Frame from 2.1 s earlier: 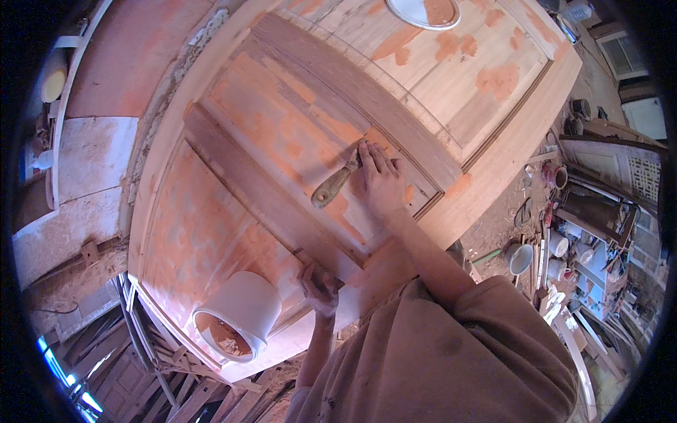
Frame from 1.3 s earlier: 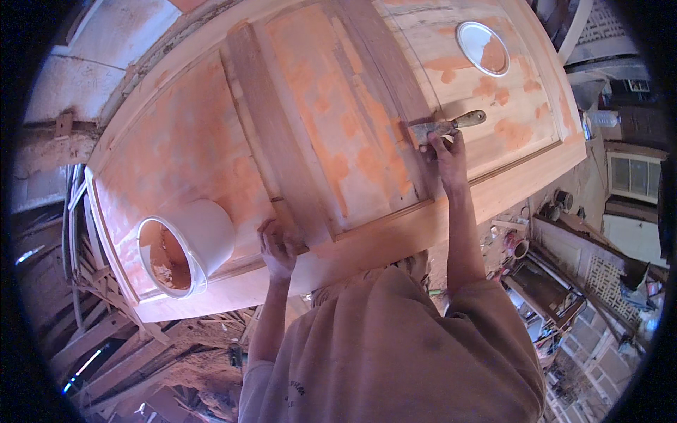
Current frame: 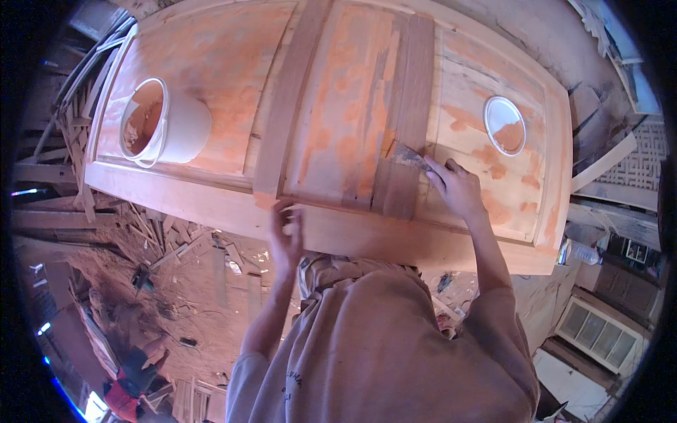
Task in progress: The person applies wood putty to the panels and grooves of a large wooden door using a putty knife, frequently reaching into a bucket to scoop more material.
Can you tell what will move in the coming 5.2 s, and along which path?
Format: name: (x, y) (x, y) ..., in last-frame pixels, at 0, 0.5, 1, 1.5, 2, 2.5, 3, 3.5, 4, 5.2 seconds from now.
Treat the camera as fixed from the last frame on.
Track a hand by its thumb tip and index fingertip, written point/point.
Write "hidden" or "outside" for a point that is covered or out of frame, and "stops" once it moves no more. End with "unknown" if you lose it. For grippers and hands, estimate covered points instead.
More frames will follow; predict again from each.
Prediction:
putty knife with wooden handle: (419, 162) (419, 153) (414, 150) (422, 134) (422, 139) (420, 122) (429, 138) (422, 134) (423, 136) (409, 215)
left hand: (298, 211)/(293, 203) (297, 222)/(291, 217) (300, 222)/(295, 217) (298, 221)/(294, 217) (299, 221)/(294, 217) (298, 222)/(294, 219) (303, 222)/(298, 218) (312, 225)/(307, 222) (313, 224)/(308, 221) (309, 215)/(303, 214)
right hand: (431, 177)/(428, 160) (428, 161)/(423, 146) (423, 158)/(419, 142) (431, 152)/(428, 135) (433, 146)/(429, 132) (432, 137)/(427, 125) (445, 145)/(434, 136) (436, 139)/(425, 133) (438, 144)/(421, 135) (413, 219)/(402, 200)

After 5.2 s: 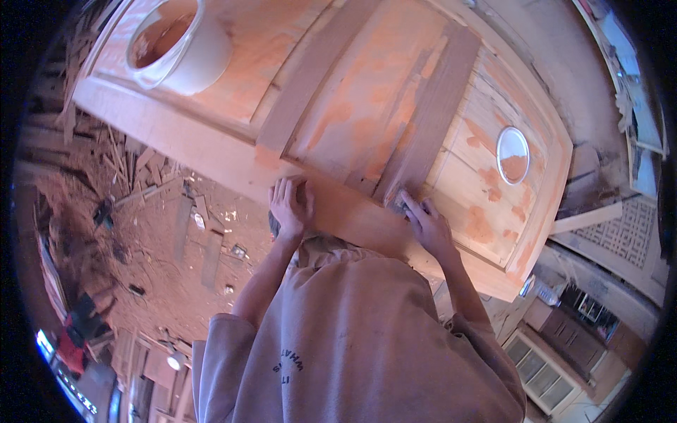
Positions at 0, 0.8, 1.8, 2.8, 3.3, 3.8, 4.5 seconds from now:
putty knife with wooden handle: (406, 209) (398, 190) (415, 192) (423, 183) (398, 194) stops
left hand: (307, 183)/(303, 180) (299, 175)/(294, 179) stops
right hand: (409, 215)/(404, 194) (400, 193)/(393, 175) (407, 181)/(410, 190) (413, 173)/(415, 184) (406, 204)/(395, 184) stops

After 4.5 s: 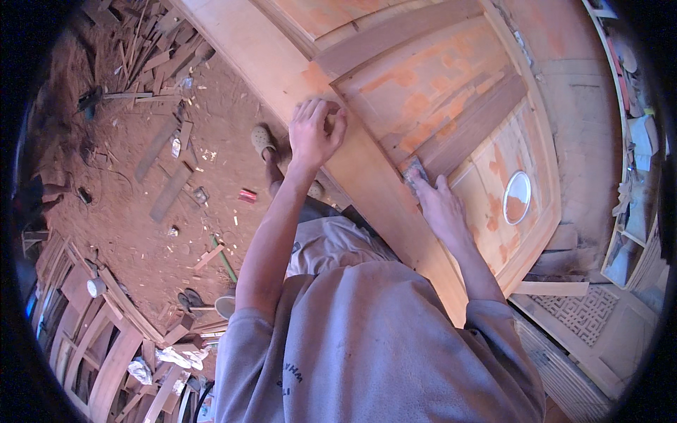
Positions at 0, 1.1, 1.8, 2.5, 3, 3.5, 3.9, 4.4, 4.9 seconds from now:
putty knife with wooden handle: (420, 182) (419, 186) (417, 187) (447, 156) (426, 146) (427, 148) (431, 147) (437, 139) (459, 161)
right hand: (422, 194)/(417, 171) (420, 194)/(419, 171) (421, 194)/(421, 174) (432, 158)/(443, 158) (408, 158)/(424, 147) (405, 159)/(423, 146) (408, 158)/(426, 145) (413, 152)/(429, 137) (449, 160)/(464, 158)

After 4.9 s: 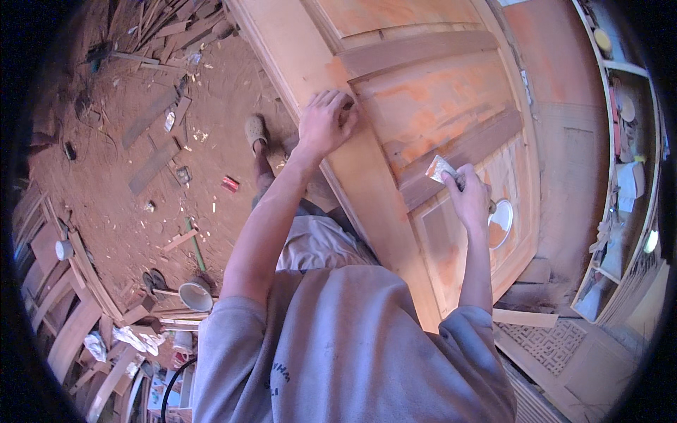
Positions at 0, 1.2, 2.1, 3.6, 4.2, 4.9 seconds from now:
putty knife with wooden handle: (453, 178) (433, 166) (424, 161) (433, 156) (476, 159) (409, 212)
right hand: (444, 175)/(458, 176) (428, 163)/(435, 161) (407, 164)/(415, 159) (410, 164)/(425, 160) (450, 151)/(461, 150) (406, 200)/(419, 184)

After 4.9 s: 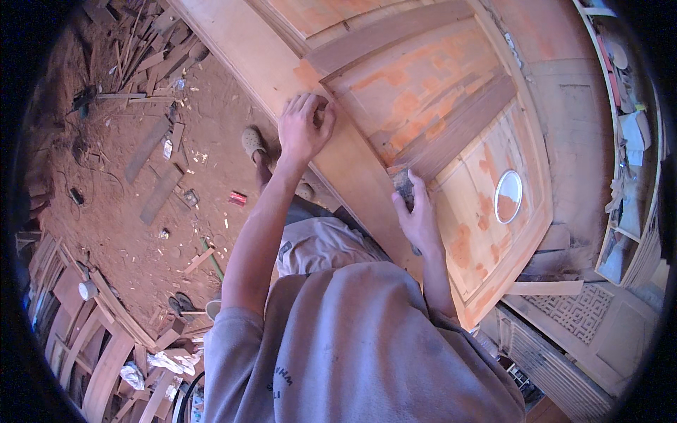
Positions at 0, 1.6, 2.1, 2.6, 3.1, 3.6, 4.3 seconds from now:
putty knife with wooden handle: (407, 201) (419, 162) (429, 148) (428, 139) (431, 136) (426, 137) (418, 144)
right hand: (402, 189)/(413, 171) (422, 165)/(423, 163) (413, 144)/(414, 146) (412, 140)/(415, 140) (412, 139)/(419, 136) (410, 144)/(419, 139) (399, 152)/(410, 148)

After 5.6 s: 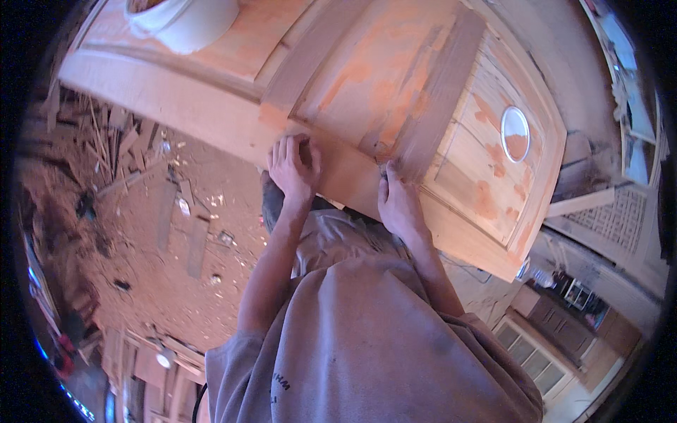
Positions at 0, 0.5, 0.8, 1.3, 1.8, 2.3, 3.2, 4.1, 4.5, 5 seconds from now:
putty knife with wooden handle: (386, 180) (371, 182) (375, 179) (376, 180) (382, 180) (380, 178) (382, 180) (383, 186) (379, 183) (383, 177)
left hand: (312, 141)/(305, 139) (266, 106)/(264, 91) (256, 111)/(261, 94) (262, 112)/(266, 93) (256, 115)/(259, 98) (257, 115)/(260, 99) (257, 114)/(259, 102) stops
right hand: (383, 182)/(392, 165) (368, 186)/(387, 174) (370, 182)/(390, 170) (369, 186)/(388, 170) (375, 185)/(394, 172) (373, 183)/(394, 171) (378, 183)/(394, 172) (385, 185)/(396, 179) (374, 187)/(389, 174) (379, 183)/(393, 170)

